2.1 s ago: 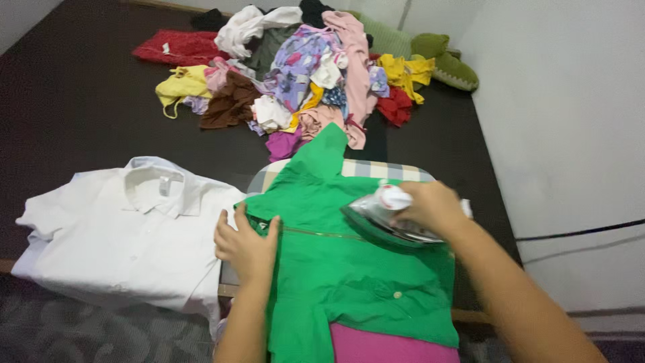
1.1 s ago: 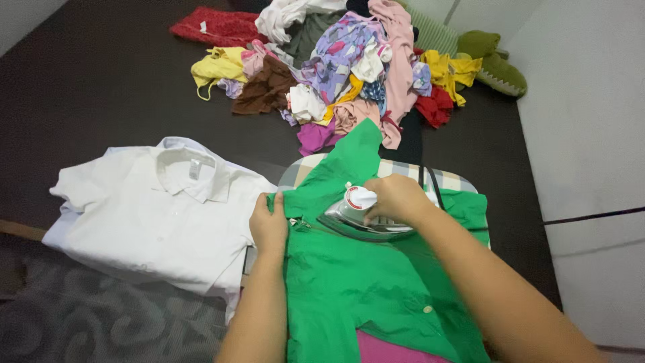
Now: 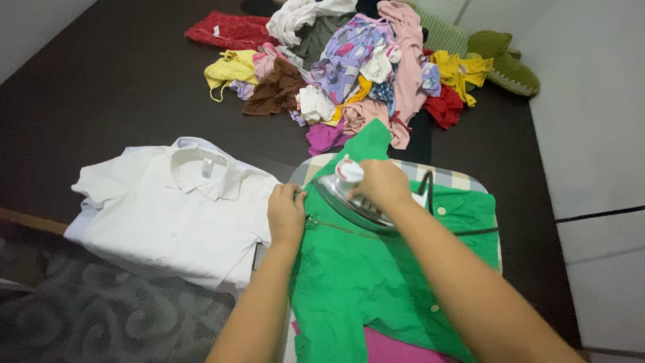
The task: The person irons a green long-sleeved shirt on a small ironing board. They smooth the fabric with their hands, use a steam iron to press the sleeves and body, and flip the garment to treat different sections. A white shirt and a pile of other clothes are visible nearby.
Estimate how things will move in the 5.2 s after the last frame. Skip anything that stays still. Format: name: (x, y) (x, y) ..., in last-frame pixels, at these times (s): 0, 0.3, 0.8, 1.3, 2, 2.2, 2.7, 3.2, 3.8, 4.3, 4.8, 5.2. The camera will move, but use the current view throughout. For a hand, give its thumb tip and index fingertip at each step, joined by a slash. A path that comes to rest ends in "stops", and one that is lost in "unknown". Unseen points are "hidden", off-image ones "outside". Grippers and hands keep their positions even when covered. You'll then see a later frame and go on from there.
white and silver steam iron: (360, 199) (354, 198) (359, 192) (358, 192) (376, 214) (364, 213) (368, 212) (365, 203) (360, 206) (367, 197) (380, 212) (422, 218)
left hand: (304, 194)/(298, 192) (303, 194)/(297, 192) (302, 195)/(296, 194) (302, 196)/(296, 194) (297, 195)/(289, 186) (296, 195)/(288, 185) (296, 196)/(289, 186) (297, 196)/(286, 186) (297, 198)/(286, 187) (296, 197)/(286, 187) (296, 196)/(289, 188) (303, 190)/(305, 182)
right hand: (350, 198)/(362, 179) (351, 200)/(359, 177) (346, 188)/(362, 170) (349, 189)/(359, 167) (375, 221)/(378, 197) (360, 218)/(364, 197) (363, 217)/(371, 193) (357, 205)/(369, 182) (353, 209)/(363, 186) (357, 197)/(372, 175) (372, 214)/(384, 190) (413, 225)/(422, 197)

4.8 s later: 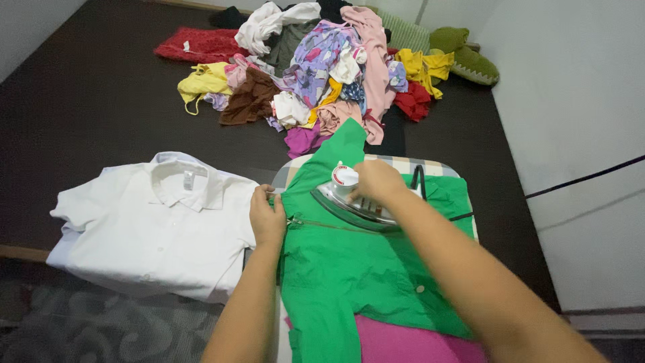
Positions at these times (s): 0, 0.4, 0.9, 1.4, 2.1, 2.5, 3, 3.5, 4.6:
white and silver steam iron: (359, 203) (398, 204) (439, 220) (431, 220) (390, 207) (370, 200) (377, 200) (371, 201) (340, 194)
left hand: (278, 196)/(270, 189) (283, 189)/(284, 181) (355, 212)/(349, 184) (347, 209)/(342, 182) (294, 180)/(279, 183) (290, 180)/(279, 183) (286, 177)/(277, 181) (284, 176)/(278, 180) (271, 179)/(266, 189)
right hand: (352, 205)/(361, 182) (390, 211)/(395, 184) (431, 221)/(439, 200) (422, 223)/(428, 201) (380, 205)/(388, 184) (359, 197)/(373, 180) (366, 192)/(386, 179) (361, 199)/(369, 180) (332, 197)/(340, 175)

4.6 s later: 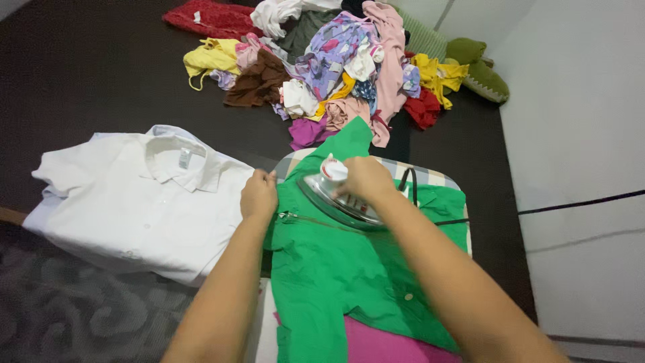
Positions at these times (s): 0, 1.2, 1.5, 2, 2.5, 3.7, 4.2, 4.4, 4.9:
white and silver steam iron: (345, 198) (334, 193) (334, 189) (337, 195) (334, 192) (459, 252) (413, 234) (438, 243) (411, 230)
left hand: (275, 172)/(267, 181) (268, 193)/(258, 196) (268, 193)/(258, 196) (268, 193)/(258, 196) (269, 194)/(259, 195) (342, 208)/(346, 181) (344, 212)/(341, 181) (344, 211)/(339, 180) (336, 201)/(339, 179)
right hand: (336, 200)/(347, 177) (325, 193)/(338, 174) (325, 186)/(339, 169) (332, 195)/(340, 173) (325, 193)/(336, 172) (452, 251)/(457, 236) (406, 238)/(413, 216) (432, 242)/(441, 223) (405, 236)/(412, 211)

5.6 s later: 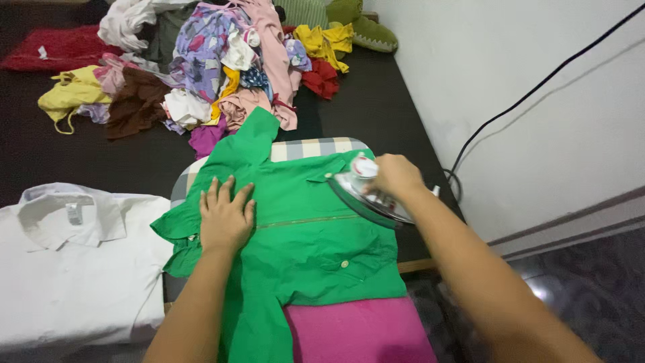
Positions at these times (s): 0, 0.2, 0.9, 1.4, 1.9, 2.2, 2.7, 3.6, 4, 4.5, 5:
white and silver steam iron: (374, 196) (380, 197) (380, 196) (365, 199) (407, 196) (366, 201) (393, 198) (387, 202) (372, 169) (381, 178) (385, 165)
right hand: (367, 196)/(376, 176) (370, 193)/(382, 175) (371, 195)/(382, 175) (364, 205)/(360, 182) (403, 201)/(398, 176) (365, 206)/(365, 184) (382, 186)/(399, 175) (373, 186)/(394, 174) (362, 153)/(382, 141) (370, 164)/(390, 151) (378, 166)/(380, 144)

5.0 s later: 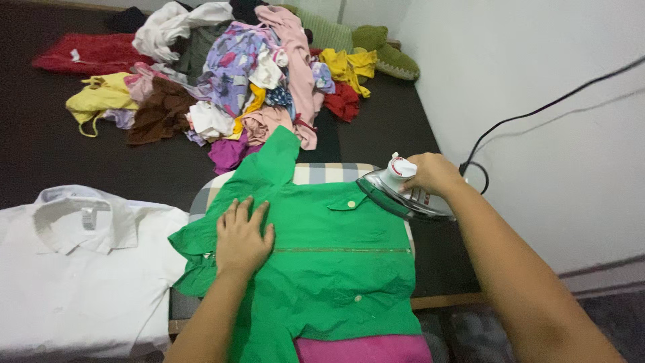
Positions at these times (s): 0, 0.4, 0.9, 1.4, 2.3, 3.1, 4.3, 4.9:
white and silver steam iron: (407, 193) (341, 192) (364, 192) (359, 192) (341, 191) (336, 194) (293, 225) (278, 218)
left hand: (270, 226)/(262, 202) (270, 226)/(263, 202) (263, 222)/(266, 194) (292, 184)/(292, 182) (287, 175)/(283, 170) (251, 202)/(223, 186) (230, 191)/(225, 198) (210, 225)/(194, 226)
right hand: (400, 193)/(402, 171) (338, 201)/(331, 175) (362, 197)/(356, 173) (355, 197)/(354, 173) (336, 198)/(333, 171) (330, 198)/(330, 175) (291, 234)/(286, 208) (268, 224)/(275, 197)

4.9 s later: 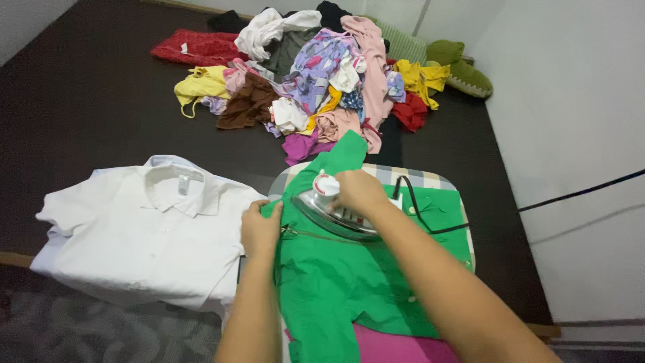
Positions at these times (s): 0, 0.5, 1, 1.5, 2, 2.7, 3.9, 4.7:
white and silver steam iron: (341, 210) (336, 210) (324, 205) (338, 204) (339, 215) (455, 249) (407, 239) (414, 236)
left hand: (279, 206)/(265, 205) (274, 212)/(266, 211) (272, 212)/(265, 212) (272, 212)/(264, 211) (273, 211)/(265, 208) (351, 224)/(349, 196) (346, 217)/(348, 194) (309, 183)/(284, 175)
right hand: (332, 213)/(341, 190) (328, 215)/(335, 191) (313, 206)/(326, 183) (330, 206)/(338, 183) (335, 218)/(341, 196) (447, 249)/(451, 222) (401, 245)/(403, 221) (407, 242)/(412, 218)

